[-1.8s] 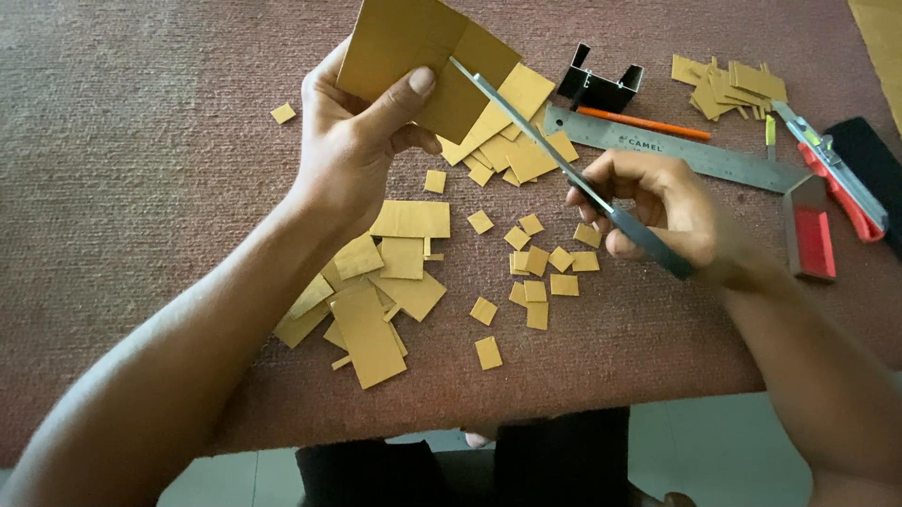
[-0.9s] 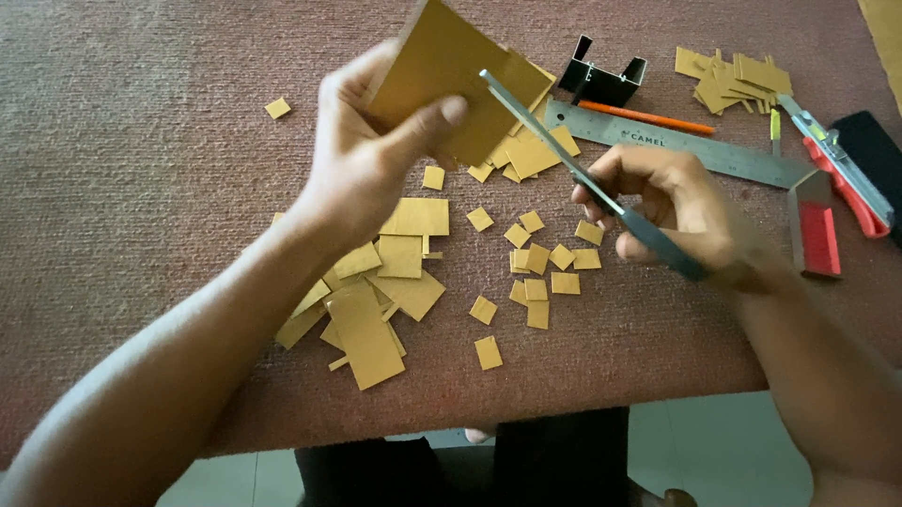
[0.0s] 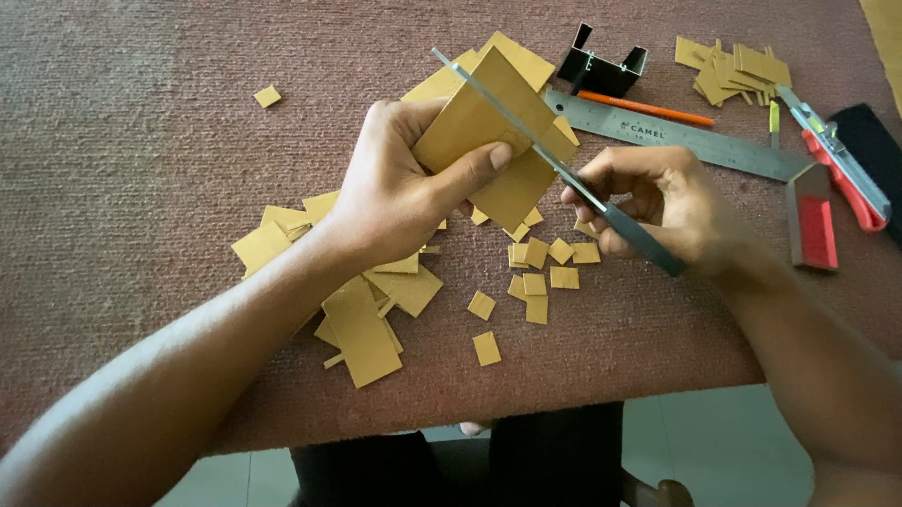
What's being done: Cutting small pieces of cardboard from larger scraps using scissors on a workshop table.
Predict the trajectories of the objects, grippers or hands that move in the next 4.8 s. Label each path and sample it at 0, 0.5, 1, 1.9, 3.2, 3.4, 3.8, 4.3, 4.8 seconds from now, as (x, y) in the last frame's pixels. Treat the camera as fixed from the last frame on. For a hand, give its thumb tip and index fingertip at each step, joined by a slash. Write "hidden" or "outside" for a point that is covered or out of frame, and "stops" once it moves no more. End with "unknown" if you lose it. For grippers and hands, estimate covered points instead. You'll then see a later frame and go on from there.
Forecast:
tan cardboard piece: (496, 137) (491, 130) (492, 130) (490, 122) (496, 141) (497, 139) (489, 115) (413, 63) (473, 114)
left hand: (507, 147)/(490, 168) (503, 144)/(489, 163) (505, 142)/(487, 154) (507, 137)/(497, 142) (512, 156)/(500, 175) (515, 154)/(500, 169) (496, 127)/(474, 115) (379, 2)/(376, 9) (448, 91)/(477, 9)
right hand: (591, 239)/(569, 207) (578, 225)/(568, 207) (595, 242)/(576, 210) (576, 236)/(568, 214) (573, 243)/(563, 214) (566, 242)/(564, 213) (584, 238)/(567, 206) (591, 216)/(577, 193) (576, 235)/(568, 216)

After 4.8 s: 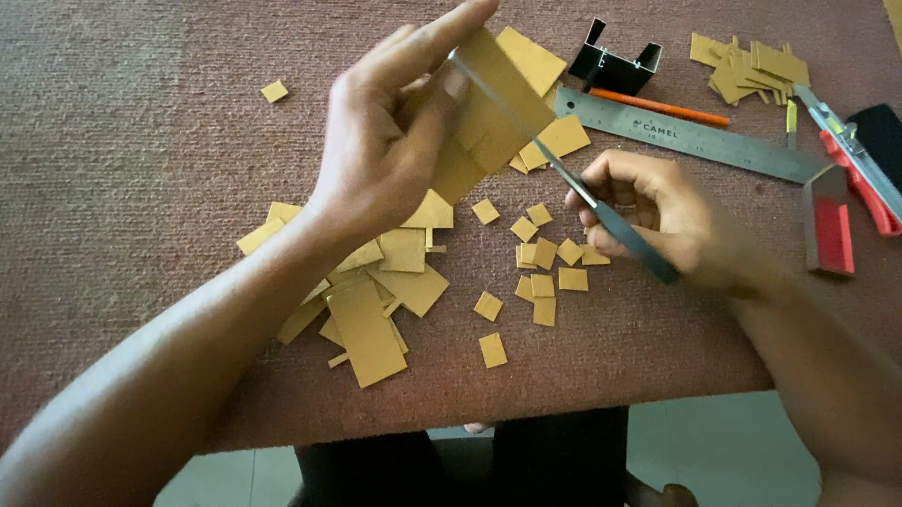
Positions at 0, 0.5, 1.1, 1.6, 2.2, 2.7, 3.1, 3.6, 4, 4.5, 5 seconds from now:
black-handled scissors: (581, 190) (585, 193) (585, 193) (586, 192) (580, 186) (584, 191) (571, 184) (586, 173) (594, 169) (598, 161) (592, 185)
tan cardboard piece: (482, 113) (483, 102) (488, 105) (494, 102) (484, 93) (485, 89) (439, 57) (391, 39) (405, 33) (488, 81) (493, 93)
left hand: (457, 89)/(488, 5) (478, 107)/(464, 38) (484, 104)/(463, 42) (477, 100)/(478, 44) (467, 85)/(464, 26) (469, 83)/(456, 25) (410, 30)/outside outside outside/(333, 9) (490, 128)/(471, 98) (507, 135)/(520, 159)
right hand: (585, 237)/(577, 217) (591, 239)/(575, 220) (597, 240)/(576, 219) (595, 236)/(577, 218) (581, 234)/(568, 213) (592, 239)/(573, 216) (569, 237)/(574, 213) (586, 229)/(585, 193) (587, 224)/(593, 190) (591, 213)/(592, 181) (591, 236)/(582, 195)

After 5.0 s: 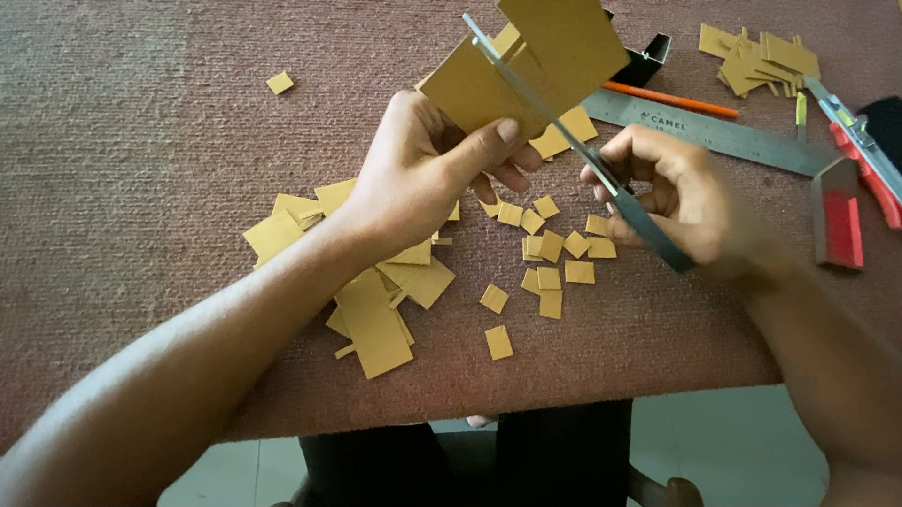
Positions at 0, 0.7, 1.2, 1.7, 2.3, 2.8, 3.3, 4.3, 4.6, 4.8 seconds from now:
black-handled scissors: (602, 175) (599, 178) (595, 173) (596, 169) (593, 168) (591, 167) (583, 168) (586, 189) (584, 187) (590, 192)
tan cardboard piece: (503, 79) (504, 82) (499, 76) (492, 79) (503, 94) (504, 96) (509, 113) (522, 148) (521, 146) (528, 157)
left hand: (518, 122)/(530, 147) (524, 125)/(539, 157) (524, 121)/(535, 163) (509, 101)/(512, 135) (515, 112)/(512, 146) (518, 118)/(515, 155) (524, 129)/(520, 166) (545, 162)/(545, 184) (547, 164)/(540, 191) (552, 172)/(541, 208)
right hand: (600, 226)/(591, 185) (604, 231)/(585, 194) (600, 227)/(586, 192) (593, 222)/(590, 194) (600, 222)/(587, 198) (594, 225)/(588, 199) (589, 227)/(581, 199) (578, 241)/(570, 194) (575, 244)/(574, 195) (575, 249)/(572, 195)

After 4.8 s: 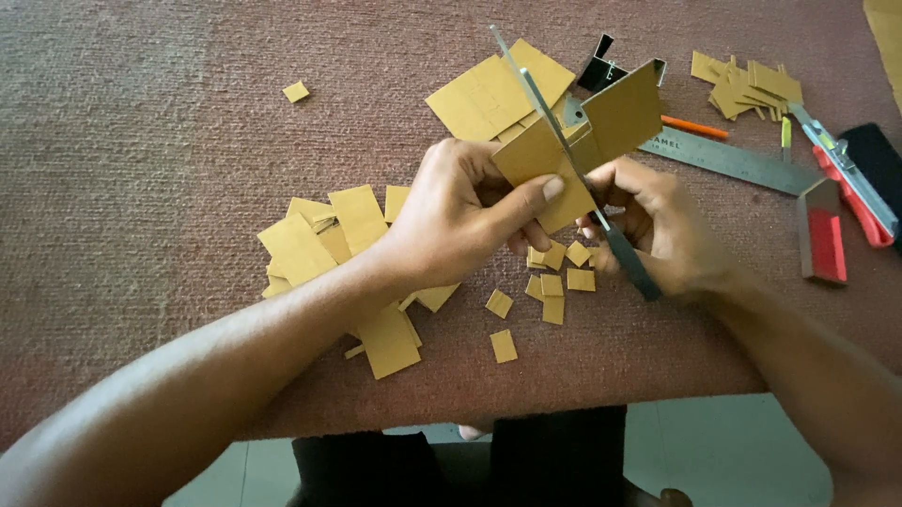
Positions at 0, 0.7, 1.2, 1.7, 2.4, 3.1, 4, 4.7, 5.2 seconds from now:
black-handled scissors: (593, 206) (595, 203) (637, 153) (617, 151) (609, 189) (601, 193) (594, 192) (590, 192) (588, 195)
tan cardboard piece: (545, 169) (550, 173) (387, 218) (384, 227) (378, 240) stops
tan cardboard offcut: hidden hidden (534, 168) (534, 168) (525, 80) (537, 107) (530, 103) (530, 106) (533, 111)
left hand: (564, 185)/(551, 219) (564, 186)/(556, 208) (390, 213)/(346, 214) (475, 170)/(548, 116) (506, 98)/(510, 102) (529, 128)/(511, 154) (524, 122)/(509, 152) (525, 127)/(517, 150) (526, 135)/(505, 162)
right hand: (579, 259)/(576, 207) (592, 258)/(574, 193) (639, 195)/(612, 148) (606, 197)/(606, 153) (609, 229)/(588, 195) (612, 248)/(589, 216) (603, 243)/(583, 213) (592, 242)/(584, 217) (586, 249)/(578, 216)

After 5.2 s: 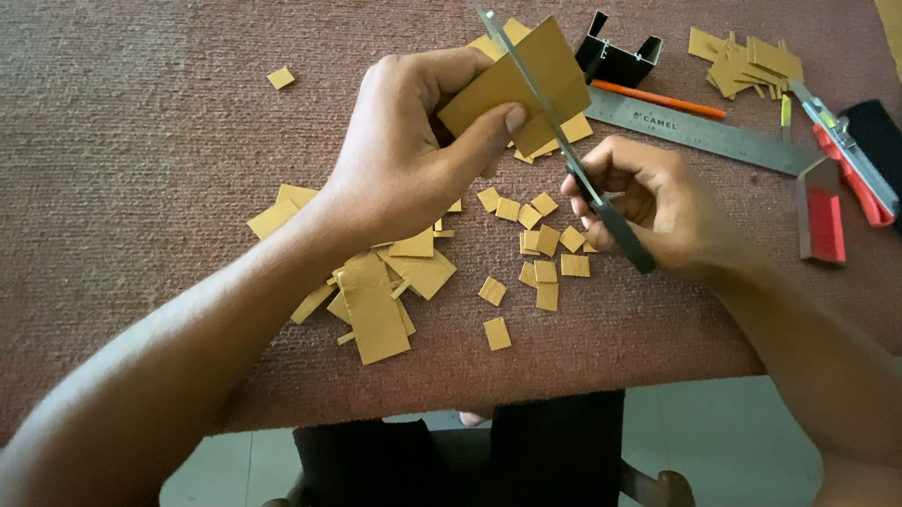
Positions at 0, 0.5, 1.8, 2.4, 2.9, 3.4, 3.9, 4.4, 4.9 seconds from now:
black-handled scissors: (581, 177) (589, 170) (583, 168) (590, 192) (580, 236) (579, 235) (579, 236) (571, 231) (569, 233)
tan cardboard offcut: (517, 89) (508, 75) (502, 80) (428, 47) (485, 156) (485, 147) (487, 147) (483, 142) (479, 146)
left hand: (512, 114)/(491, 143) (506, 94)/(496, 118) (501, 97)/(501, 117) (436, 19)/(421, 23) (513, 144)/(470, 167) (509, 130)/(461, 153) (510, 131)/(474, 153) (508, 122)/(453, 150) (496, 117)/(429, 143)
right hand: (579, 232)/(571, 200) (594, 226)/(577, 186) (584, 221)/(575, 199) (621, 247)/(582, 223) (607, 287)/(569, 259) (606, 289)/(571, 261) (604, 287)/(566, 261) (592, 282)/(571, 266) (588, 281)/(567, 264)

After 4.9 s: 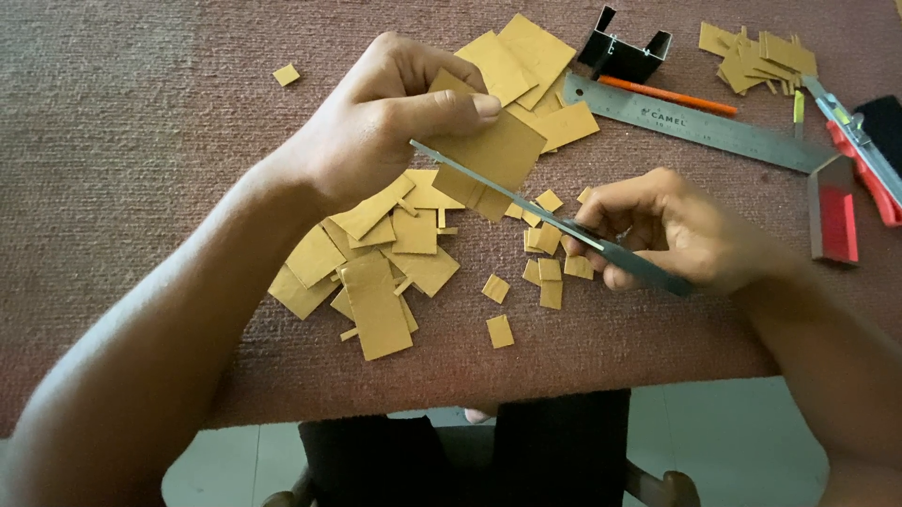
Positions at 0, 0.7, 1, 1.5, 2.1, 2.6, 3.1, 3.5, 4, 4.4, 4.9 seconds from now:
black-handled scissors: (574, 231) (567, 233) (560, 237) (553, 237) (594, 167) (584, 158) (590, 173) (593, 177) (596, 178) (586, 177) (584, 172)
tan cardboard offcut: (481, 142) (479, 147) (485, 155) (488, 133) (481, 23) (524, 133) (532, 149) (534, 151) stops
left hand: (499, 114)/(432, 139) (506, 123)/(422, 144) (507, 134)/(407, 143) (505, 109)/(424, 142) (470, 27)/(483, 65) (535, 154)/(535, 148) (541, 154)/(535, 176) (545, 151)/(527, 173) (545, 157)/(536, 172) (544, 167)/(537, 191) (544, 163)/(535, 190)
right hand: (592, 279)/(571, 263) (586, 288)/(566, 263) (581, 295)/(572, 268) (581, 297)/(577, 264) (589, 224)/(592, 185) (582, 226)/(590, 171) (598, 241)/(590, 200) (609, 241)/(594, 201) (610, 242)/(591, 198) (598, 244)/(587, 202) (591, 244)/(593, 199)

